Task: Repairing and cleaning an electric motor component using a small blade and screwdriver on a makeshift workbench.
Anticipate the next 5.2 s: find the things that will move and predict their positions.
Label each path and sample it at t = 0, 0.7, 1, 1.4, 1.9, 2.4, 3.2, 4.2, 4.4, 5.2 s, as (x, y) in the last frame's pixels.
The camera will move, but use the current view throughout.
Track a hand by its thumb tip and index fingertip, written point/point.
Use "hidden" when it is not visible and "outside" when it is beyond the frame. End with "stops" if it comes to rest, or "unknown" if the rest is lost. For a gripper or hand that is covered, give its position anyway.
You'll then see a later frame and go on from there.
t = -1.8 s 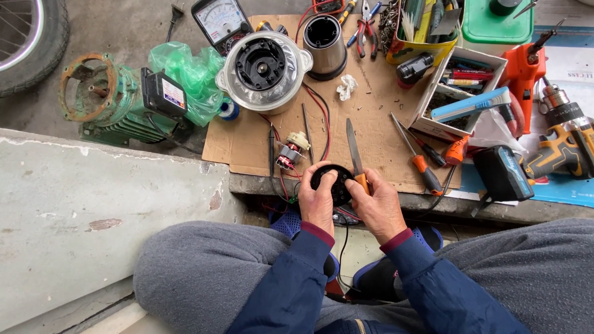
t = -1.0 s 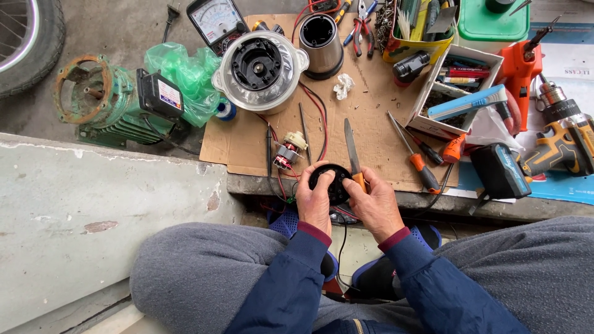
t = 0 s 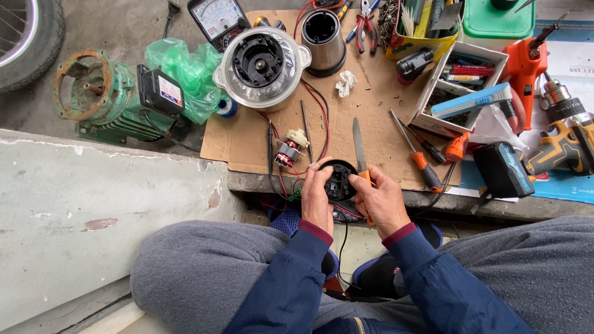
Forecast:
orange-handled knife: (362, 167) (360, 169) (359, 169) (359, 171) (361, 172) (364, 173) stops
left hand: (332, 168)/(331, 155) (319, 171)/(325, 155) (318, 171)/(324, 155) (316, 171)/(323, 156) (318, 170)/(326, 155) (329, 175)/(328, 159) stops

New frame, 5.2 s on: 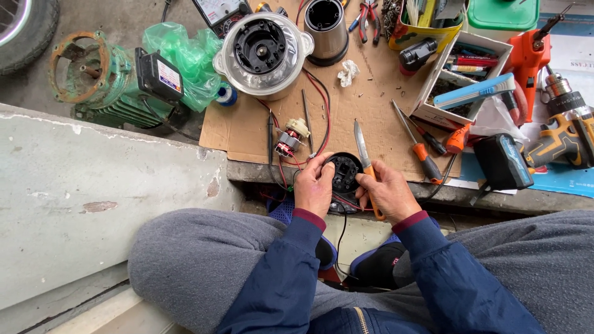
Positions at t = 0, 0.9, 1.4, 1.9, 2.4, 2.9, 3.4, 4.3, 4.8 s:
round black plastic housing: (343, 173) (354, 174) (356, 177) (358, 178) (358, 178) (358, 178) (359, 177) (356, 177) (354, 161)
orange-handled knife: (368, 167) (377, 161) (378, 160) (380, 160) (380, 161) (380, 160) (381, 160) (379, 161) (380, 151)
left hand: (334, 166)/(335, 153) (340, 170)/(337, 161) (346, 176)/(340, 169) (349, 178)/(343, 173) (345, 179)/(341, 174) (346, 178)/(341, 173) (346, 179)/(342, 173) (340, 174)/(338, 171) (338, 160)/(339, 143)
right hand: (358, 177)/(357, 171) (368, 173)/(368, 163) (370, 172)/(368, 163) (375, 169)/(374, 161) (374, 170)/(372, 161) (374, 169)/(374, 159) (374, 169)/(373, 161) (373, 172)/(372, 164) (369, 167)/(375, 152)

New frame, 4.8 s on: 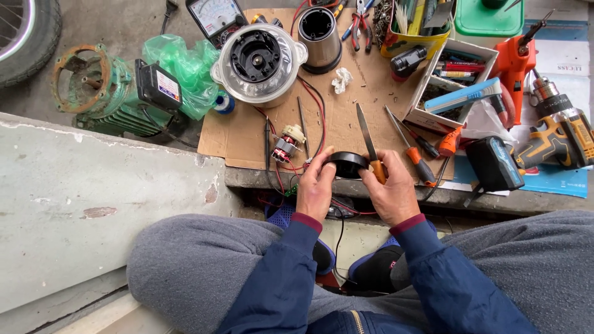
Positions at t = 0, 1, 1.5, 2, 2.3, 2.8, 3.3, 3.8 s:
round black plastic housing: (347, 165) (325, 167) (332, 173) (337, 175) (337, 168) stops
orange-handled knife: (372, 155) (374, 162) (366, 167) (363, 171) (366, 164) (366, 186) (363, 194) (361, 195)
left hand: (332, 164)/(333, 148) (305, 143)/(321, 142) (317, 153)/(337, 137) (315, 146)/(341, 154) (314, 146)/(342, 155) (308, 146)/(345, 156) (307, 144)/(336, 157) (318, 144)/(332, 172)
right hand: (363, 171)/(367, 156) (370, 172)/(362, 167) (353, 183)/(356, 165) (354, 181)/(352, 171) (366, 174)/(355, 168) (375, 198)/(368, 205) (372, 206)/(372, 202) (366, 202)/(369, 211)

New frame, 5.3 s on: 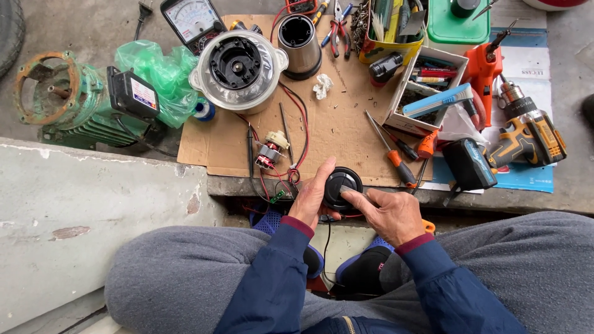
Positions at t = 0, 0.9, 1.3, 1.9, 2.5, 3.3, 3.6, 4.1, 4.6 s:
round black plastic housing: (342, 188) (333, 181) (328, 179) (323, 171) (321, 165) (309, 168) (303, 169) (305, 166) (321, 169)
orange-handled knife: (374, 204) (357, 192) (353, 190) (353, 179) (348, 167) (373, 184) (373, 180) (375, 144) (363, 189)
small curved black plastic piece: hidden hidden hidden hidden hidden (349, 148) (352, 146) (351, 136) (351, 136)
left hand: (336, 158)/(345, 181) (320, 159)/(341, 151) (317, 155)/(336, 152) (308, 148)/(324, 147) (306, 148)/(317, 139) (280, 151)/(307, 144) (275, 154)/(301, 148) (280, 149)/(302, 145) (299, 152)/(312, 143)
right hand: (348, 195)/(372, 214) (340, 180)/(357, 215) (335, 181)/(346, 213) (343, 184)/(353, 203) (321, 171)/(327, 175) (351, 145)/(353, 151) (353, 144)/(355, 147) (354, 136)/(362, 136) (338, 168)/(336, 166)

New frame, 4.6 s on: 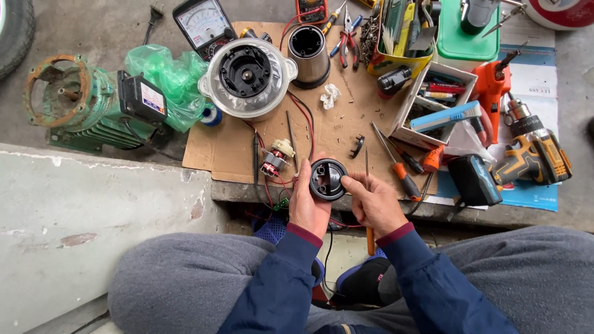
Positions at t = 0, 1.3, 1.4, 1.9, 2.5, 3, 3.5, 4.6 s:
round black plastic housing: (328, 179) (333, 187) (334, 186) (333, 187) (333, 186) (342, 176) (334, 181) (322, 183)
orange-handled knife: (368, 200) (369, 209) (368, 209) (368, 211) (369, 208) (383, 197) (375, 200) (360, 203)
left hand: (306, 161)/(319, 153) (322, 176)/(324, 176) (325, 177)/(326, 176) (328, 178)/(328, 175) (328, 181)/(326, 171) (348, 201)/(355, 180) (318, 179)/(316, 162) (311, 172)/(309, 163)
right hand: (345, 179)/(342, 176) (350, 183)/(346, 184) (350, 183)/(346, 185) (350, 183)/(342, 182) (349, 184)/(344, 179) (361, 178)/(357, 172) (355, 181)/(350, 170) (341, 190)/(338, 176)

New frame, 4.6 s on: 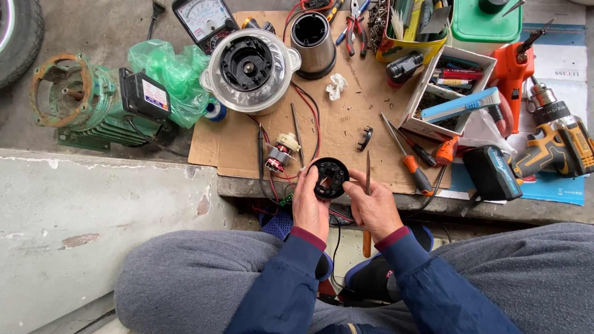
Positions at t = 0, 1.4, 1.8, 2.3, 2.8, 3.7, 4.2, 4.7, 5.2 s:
round black plastic housing: (328, 178) (343, 166) (336, 95) (329, 31) (355, 32) (339, 91) (332, 102) (340, 93) (334, 101)
orange-handled knife: (368, 199) (379, 186) (380, 128) (382, 68) (404, 51) (386, 97) (381, 98) (374, 125) (367, 135)
left hand: (316, 168)/(314, 158) (324, 161)/(330, 152) (312, 87)/(323, 83) (303, 20)/(318, 10) (331, 25)/(337, 16) (317, 91)/(321, 84) (314, 98)/(318, 90) (324, 93)/(322, 82) (314, 96)/(319, 88)
right hand: (348, 185)/(345, 171) (360, 161)/(357, 151) (361, 86)/(347, 81) (362, 19)/(348, 5) (381, 26)/(380, 4) (359, 84)/(356, 70) (352, 94)/(348, 80) (359, 93)/(355, 87) (353, 101)/(354, 97)

